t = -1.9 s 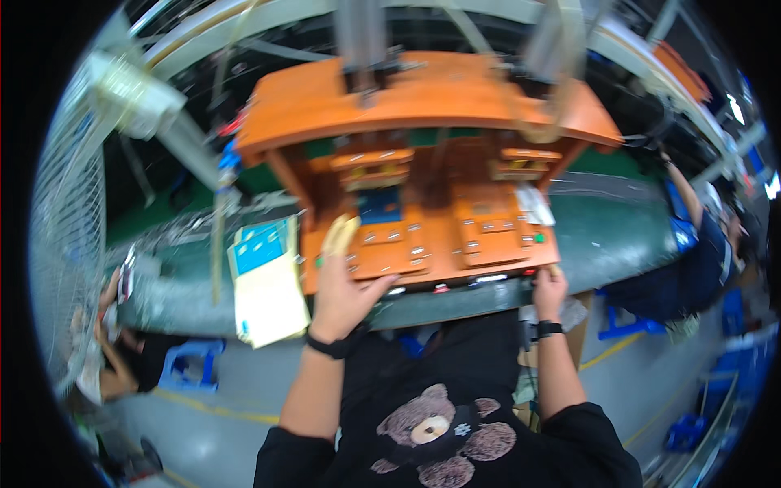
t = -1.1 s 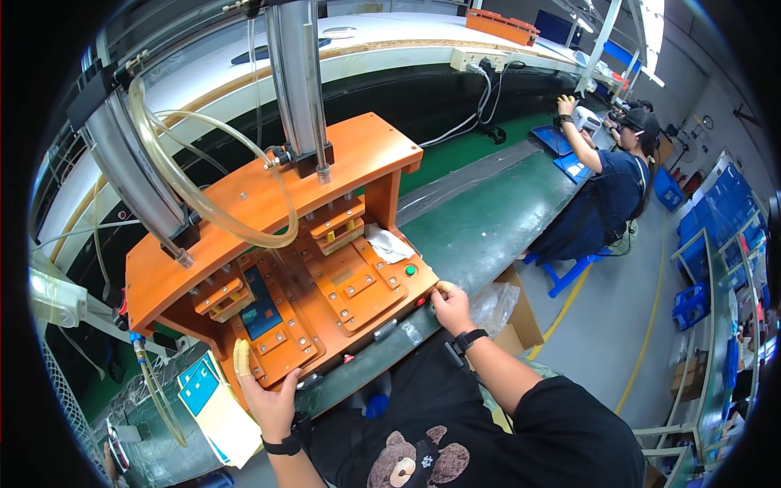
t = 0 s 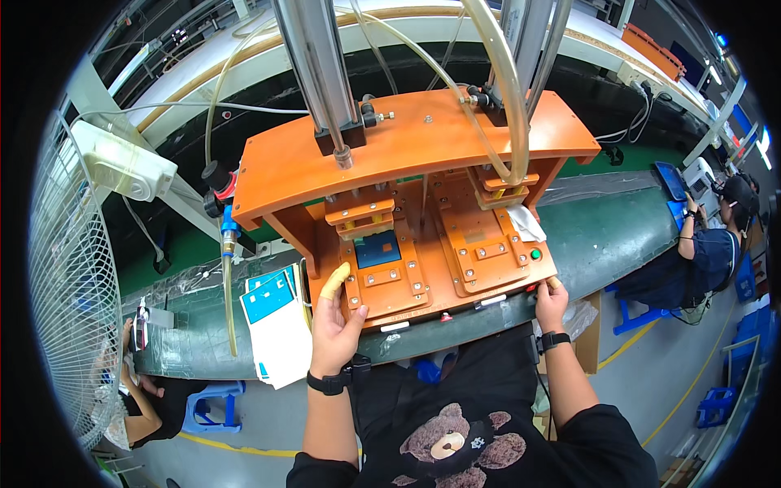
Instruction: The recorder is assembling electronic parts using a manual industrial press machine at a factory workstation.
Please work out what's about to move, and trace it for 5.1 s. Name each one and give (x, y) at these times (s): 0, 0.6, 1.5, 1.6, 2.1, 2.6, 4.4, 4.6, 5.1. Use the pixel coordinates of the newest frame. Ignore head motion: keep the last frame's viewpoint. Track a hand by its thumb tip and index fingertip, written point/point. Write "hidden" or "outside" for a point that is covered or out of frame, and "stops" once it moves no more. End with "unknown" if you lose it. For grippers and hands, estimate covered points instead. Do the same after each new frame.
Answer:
left hand: (367, 310)/(345, 270) (358, 371)/(339, 342) (350, 415)/(353, 418) (343, 407)/(346, 410) (356, 428)/(355, 429) (334, 418)/(333, 416) (328, 421)/(328, 420) (327, 424)/(326, 422) (334, 418)/(333, 415)
right hand: (541, 279)/(538, 273) (550, 275)/(545, 273) (565, 282)/(561, 288) (566, 283)/(561, 289) (559, 270)/(553, 279) (545, 265)/(539, 267) (534, 268)/(528, 267) stops

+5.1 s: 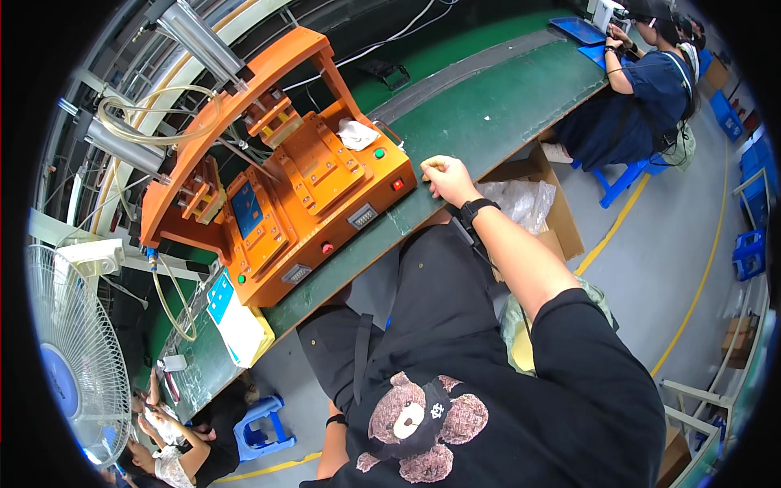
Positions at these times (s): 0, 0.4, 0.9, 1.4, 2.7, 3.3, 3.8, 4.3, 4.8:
black plastic phone frame: (388, 74) (388, 74) (388, 74) hidden (276, 251) (237, 231) (246, 233) stops
left hand: (343, 391)/(343, 389) (339, 385)/(339, 382) (318, 390)/(317, 387) (292, 375)/(291, 372) (349, 335)/(310, 272) (261, 263)/(248, 225) (271, 270)/(254, 229) (272, 304)/(247, 282) (271, 338)/(258, 330)
right hand: (423, 169)/(421, 170) (428, 170)/(425, 171) (425, 165)/(422, 169) (364, 100)/(375, 85) (361, 298)/(331, 288) (324, 272)/(312, 282) (358, 282)/(343, 281) (354, 289)/(341, 284) (336, 308)/(325, 303)

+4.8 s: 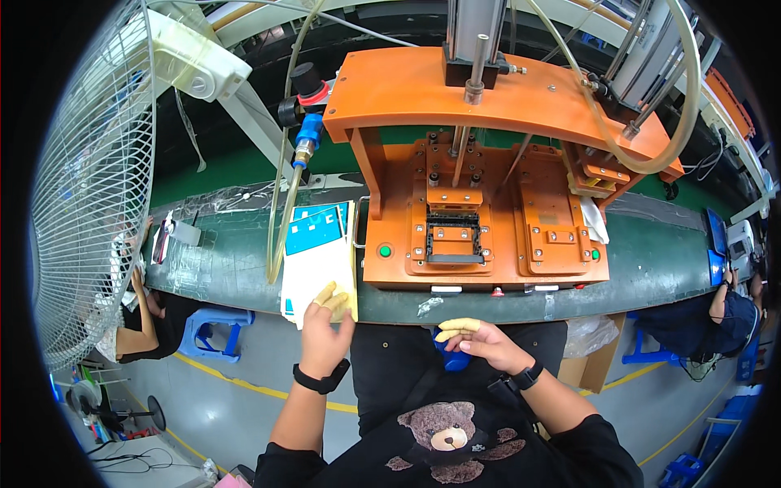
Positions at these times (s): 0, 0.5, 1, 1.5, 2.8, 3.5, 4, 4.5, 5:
black plastic phone frame: (454, 237) (454, 237) (454, 237) (454, 237) (496, 230) hidden hidden hidden hidden
black plastic phone frame: (670, 189) (670, 189) (670, 189) (670, 189) (670, 189) (670, 189) (664, 215) (657, 239) (562, 292)
yellow backing sheet: (318, 271) (396, 347) (444, 333) (584, 351) hidden hidden hidden hidden hidden
blue adhesive film: (314, 232) (380, 311) (444, 322) (464, 338) (406, 272) (449, 202) stops
left hand: (350, 315)/(341, 297) (440, 399)/(439, 381) (453, 357)/(455, 340) (426, 329)/(431, 315) (374, 229)/(380, 218) (387, 191)/(391, 178) (394, 186)/(396, 172) (416, 177)/(417, 151) (424, 241)/(430, 215)
right hand: (460, 345)/(443, 328) (414, 338)/(400, 336) (455, 366)/(452, 354) (590, 358)/(590, 352) (525, 264)/(524, 250) (603, 183)/(594, 185) (620, 166)/(624, 167) (660, 267)/(645, 261) (557, 370)/(527, 317)

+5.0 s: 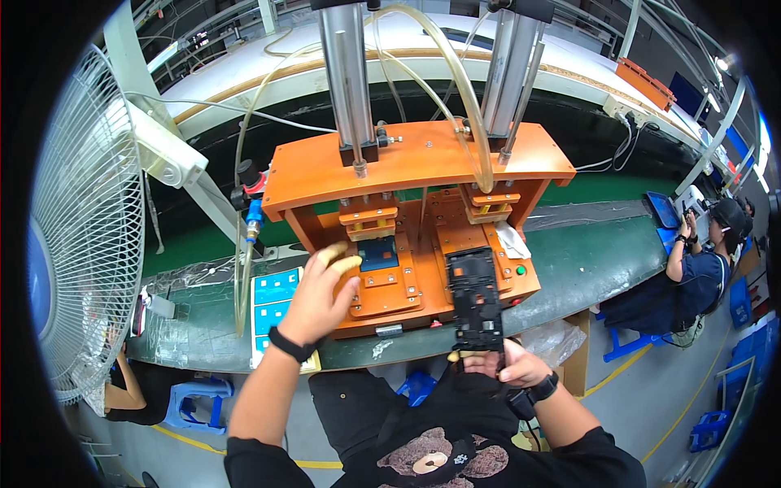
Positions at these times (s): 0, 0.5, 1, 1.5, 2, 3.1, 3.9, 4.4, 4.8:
black plastic phone frame: (476, 307) (403, 298) (382, 271) (380, 274) (380, 274) (380, 274) (426, 278) (571, 245) hidden
blue adhesive film: (269, 346) (269, 346) (269, 346) (269, 346) (269, 346) (241, 340) (369, 340) (378, 254) (378, 254)
left hand: (357, 291)/(358, 268) (393, 359)/(395, 317) (367, 308)/(374, 268) (339, 338)/(326, 301) (309, 365)/(294, 346) (219, 337)/(219, 336) (336, 319)/(337, 298) (345, 233)/(344, 214) (344, 217)/(343, 201)
right hand: (502, 378)/(465, 340) (443, 338)/(399, 325) (463, 361)/(443, 351) (444, 376)/(428, 363) (387, 387)/(371, 375) (323, 381)/(312, 362) (486, 265)/(482, 255) (593, 280)/(586, 277) (520, 204)/(515, 207)

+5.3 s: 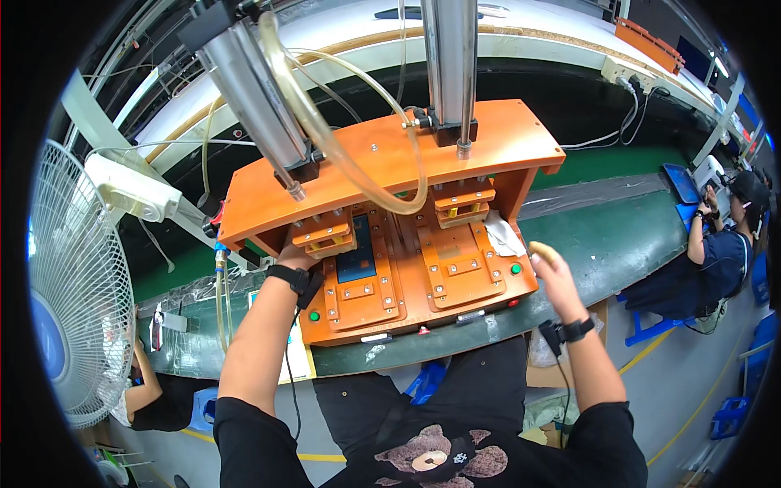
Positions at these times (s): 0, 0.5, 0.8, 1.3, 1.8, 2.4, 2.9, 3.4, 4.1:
left hand: (316, 239)/(316, 216) (314, 297)/(305, 275) (310, 326)/(299, 311) (304, 325)/(298, 309) (303, 327)/(294, 309) (302, 328)/(298, 307) stops
right hand: (524, 253)/(521, 241) (528, 265)/(523, 251) (534, 266)/(525, 253) (537, 270)/(528, 256) (539, 271)/(533, 253) (544, 270)/(533, 254) (545, 270)/(538, 252) (543, 269)/(538, 251) (538, 274)/(531, 261)

